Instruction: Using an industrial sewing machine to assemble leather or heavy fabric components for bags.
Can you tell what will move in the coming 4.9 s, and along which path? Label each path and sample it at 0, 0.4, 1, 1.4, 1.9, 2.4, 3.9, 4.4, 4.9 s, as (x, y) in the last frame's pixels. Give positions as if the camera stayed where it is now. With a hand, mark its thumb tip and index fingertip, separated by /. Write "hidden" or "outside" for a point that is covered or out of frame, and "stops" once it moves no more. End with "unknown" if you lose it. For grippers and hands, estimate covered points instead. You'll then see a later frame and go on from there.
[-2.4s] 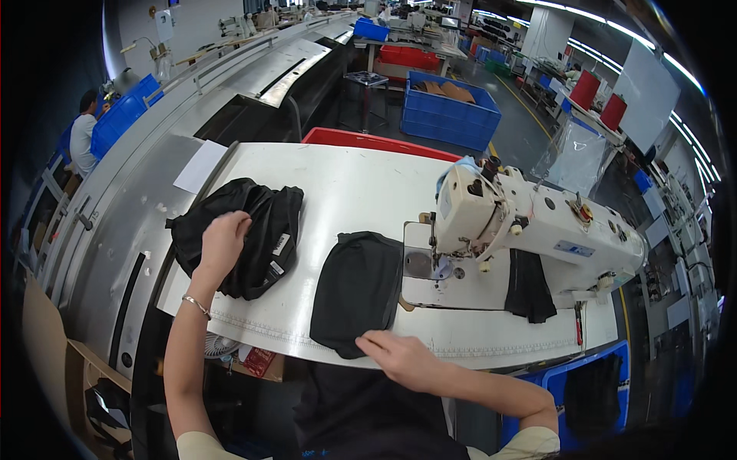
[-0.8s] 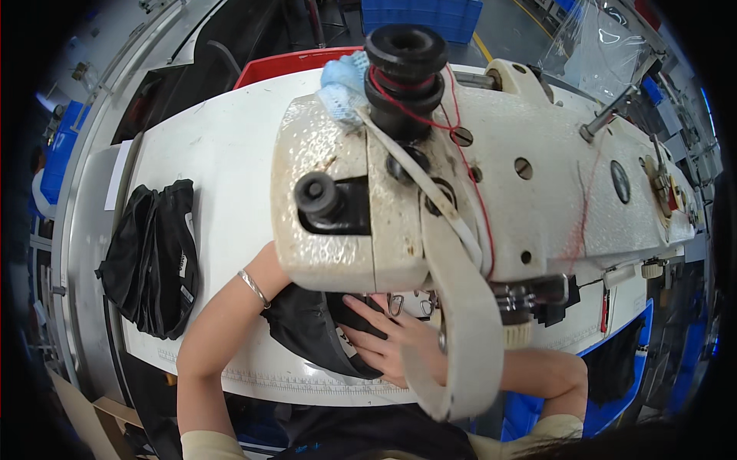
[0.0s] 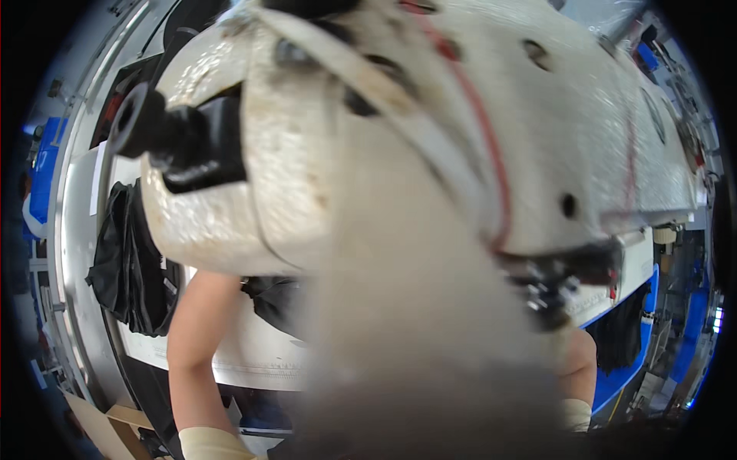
black fabric pouch: (276, 301) (296, 286) (296, 286) (296, 286) (296, 286) (296, 286) (287, 280) (246, 257) (202, 243)
black fabric strip: hidden hidden hidden hidden (498, 360) (382, 422) (393, 418) (391, 339) (389, 323)
left hand: (252, 197)/(249, 183) (223, 233)/(223, 215) (459, 310)/(489, 281) (499, 168)/(498, 156) (538, 325)/(513, 316) (376, 431)/(375, 420) (343, 338)/(350, 308) (348, 292)/(359, 264) (344, 282)/(362, 262)
right hand: (374, 342)/(349, 308) (539, 196)/(541, 190) (510, 128)/(510, 118) (509, 135)/(505, 123) (506, 373)/(496, 348) (388, 421)/(387, 409) (406, 423)/(395, 403) (414, 283)/(406, 270) (407, 296)/(401, 286)

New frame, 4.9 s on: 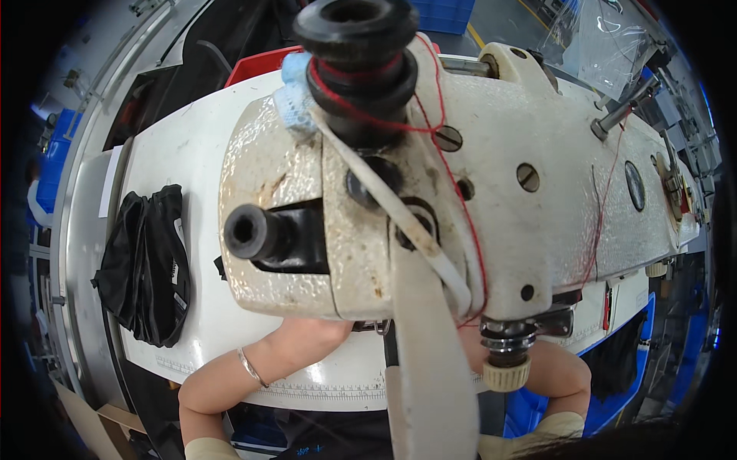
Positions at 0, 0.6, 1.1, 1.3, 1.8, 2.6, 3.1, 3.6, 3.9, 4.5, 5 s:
black fabric pouch: (220, 267) (221, 258) (221, 259) (221, 260) (225, 260) (230, 255) (241, 255) (271, 280) (262, 298) (264, 324) (256, 314)
black fabric strip: (390, 351) (383, 369) (384, 370) (383, 370) (383, 367) (381, 364) (380, 359) (381, 361) (381, 356) (381, 365) (380, 363)
left hand: (350, 311)/(369, 293) (346, 318)/(362, 298) (351, 318)/(364, 293) (347, 316)/(359, 297) (340, 318)/(361, 303) (345, 322)/(363, 298) (342, 319)/(356, 295) (349, 319)/(345, 310) (354, 319)/(362, 307) (359, 344)/(365, 323) (348, 326)/(362, 311)
right hand: (409, 327)/(403, 317) (407, 332)/(400, 316) (411, 324)/(399, 311) (414, 322)/(400, 309) (402, 332)/(390, 317) (373, 334)/(355, 318) (398, 326)/(371, 298) (400, 331)/(377, 316) (401, 329)/(391, 317) (398, 355)/(392, 343) (388, 339)/(381, 320)

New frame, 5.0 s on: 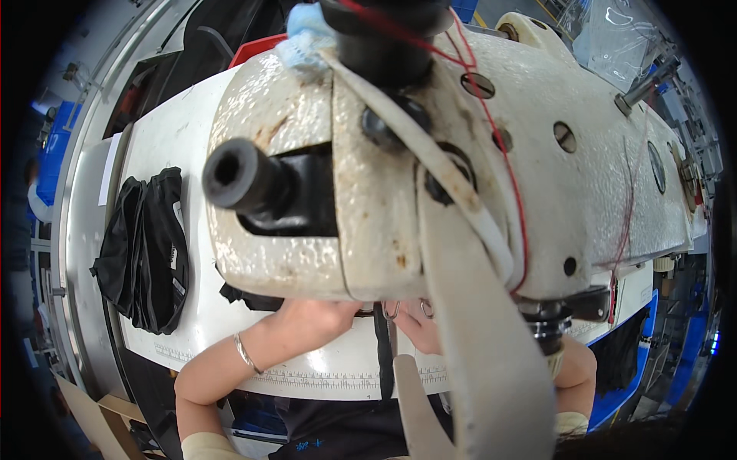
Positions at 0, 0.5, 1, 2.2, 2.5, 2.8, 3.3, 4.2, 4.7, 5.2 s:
black fabric pouch: (256, 299) (312, 311) (314, 316) (329, 306) (331, 306) (331, 305) (330, 305) hidden hidden hidden
black fabric strip: (383, 351) (384, 344) (395, 351) (388, 345) (388, 343) (389, 343) (389, 341) (429, 386) (428, 374) (427, 360)
left hand: (351, 313)/(366, 296) (354, 408)/(356, 398) (325, 390)/(333, 382) (350, 399)/(367, 385) (356, 399)/(375, 384) (357, 398)/(375, 382) (359, 397)/(378, 381) (354, 281)/(368, 264) (337, 286)/(353, 268) (344, 287)/(368, 268)
right hand: (393, 326)/(386, 306) (390, 415)/(374, 399) (415, 414)/(398, 397) (403, 413)/(395, 396) (402, 417)/(395, 396) (401, 418)/(395, 397) (405, 419)/(395, 400) (396, 313)/(401, 303) (400, 312)/(403, 301) (404, 305)/(400, 292)

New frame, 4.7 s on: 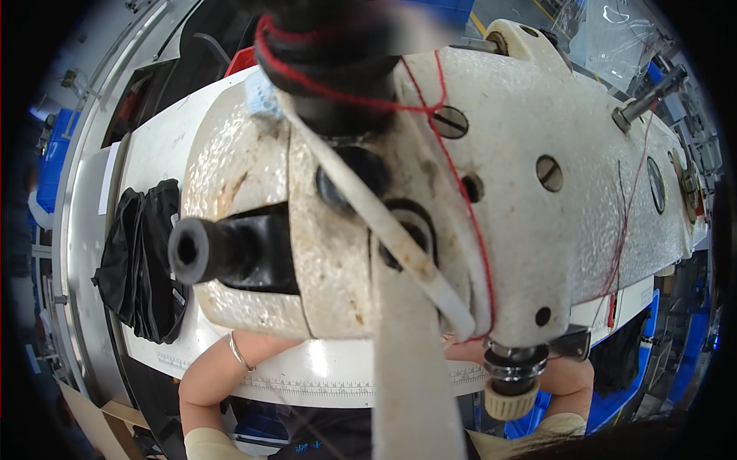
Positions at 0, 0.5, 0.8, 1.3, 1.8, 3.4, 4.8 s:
black fabric pouch: hidden hidden hidden hidden (287, 296) (240, 263) (255, 311)
black fabric strip: (423, 383) (422, 370) (420, 361) (431, 365) (346, 409) (364, 358) (376, 383)
left hand: (333, 296)/(349, 278) (341, 297)/(364, 278) (335, 315)/(359, 284) (336, 289)/(354, 269) (334, 352)/(358, 317) (338, 223)/(357, 196) (173, 310)/(191, 283)
right hand: (397, 320)/(399, 309) (401, 313)/(396, 301) (426, 314)/(414, 299) (405, 297)/(393, 284) (379, 420)/(347, 404) (414, 297)/(379, 292) (325, 333)/(316, 326)

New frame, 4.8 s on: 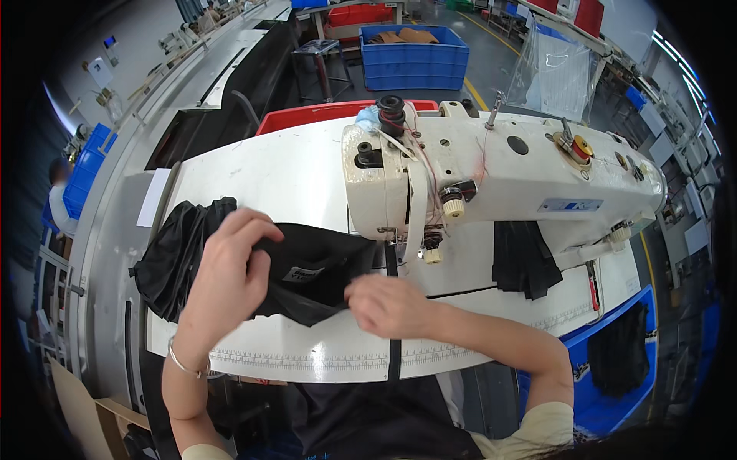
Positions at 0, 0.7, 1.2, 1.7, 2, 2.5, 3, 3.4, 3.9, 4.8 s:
black fabric pouch: (311, 270) (311, 266) (310, 263) (274, 266) (262, 277) (259, 290) (261, 288) (272, 288) (277, 296) (280, 257)
black fabric strip: (394, 345) (395, 332) (397, 314) (390, 347) (389, 354) (389, 352) (388, 351) (388, 349) (390, 349) (390, 341)
left hand: (255, 255)/(275, 237) (333, 299)/(333, 288) (369, 277)/(367, 262) (361, 290)/(371, 275) (356, 302)/(369, 287) (359, 302)/(371, 288) (361, 297)/(373, 279) (367, 304)/(378, 289) (364, 314)/(378, 291) (364, 293)/(378, 279)
right hand: (355, 305)/(350, 294) (389, 292)/(372, 278) (407, 384)/(391, 348) (410, 320)/(399, 311) (402, 305)/(406, 298) (398, 318)/(404, 309) (397, 320)/(401, 311) (406, 319)/(400, 308) (405, 325)/(402, 317) (401, 322)/(379, 300)

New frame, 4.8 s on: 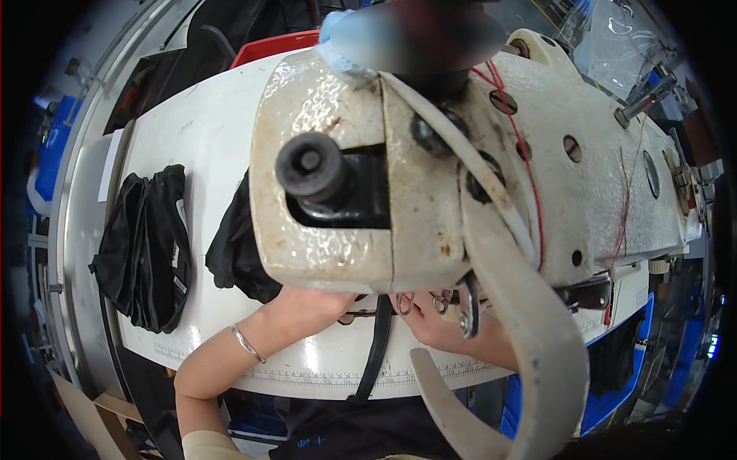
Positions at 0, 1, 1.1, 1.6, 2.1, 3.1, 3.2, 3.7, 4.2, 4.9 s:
black fabric pouch: (236, 247) (260, 233) (262, 230) (262, 228) (235, 259) (245, 254) (260, 248) (327, 313) (309, 304) (330, 305)
black fabric strip: (378, 345) (380, 328) (379, 325) (373, 324) (387, 340) (375, 325) (379, 320) (388, 322) (388, 310) (393, 313)
left hand: (347, 289)/(365, 272) (348, 276)/(365, 260) (348, 280)/(365, 261) (351, 280)/(376, 258) (332, 299)/(349, 278) (349, 291)/(358, 276) (353, 309)/(358, 291) (350, 402)/(363, 391) (305, 384)/(334, 372) (367, 386)/(379, 371)
right hand: (392, 325)/(366, 299) (423, 294)/(400, 280) (422, 293)/(401, 273) (413, 307)/(392, 293) (414, 327)/(404, 317) (414, 311)/(400, 291) (417, 329)/(401, 314) (405, 388)/(393, 378) (412, 387)/(402, 373) (413, 387)/(405, 376)

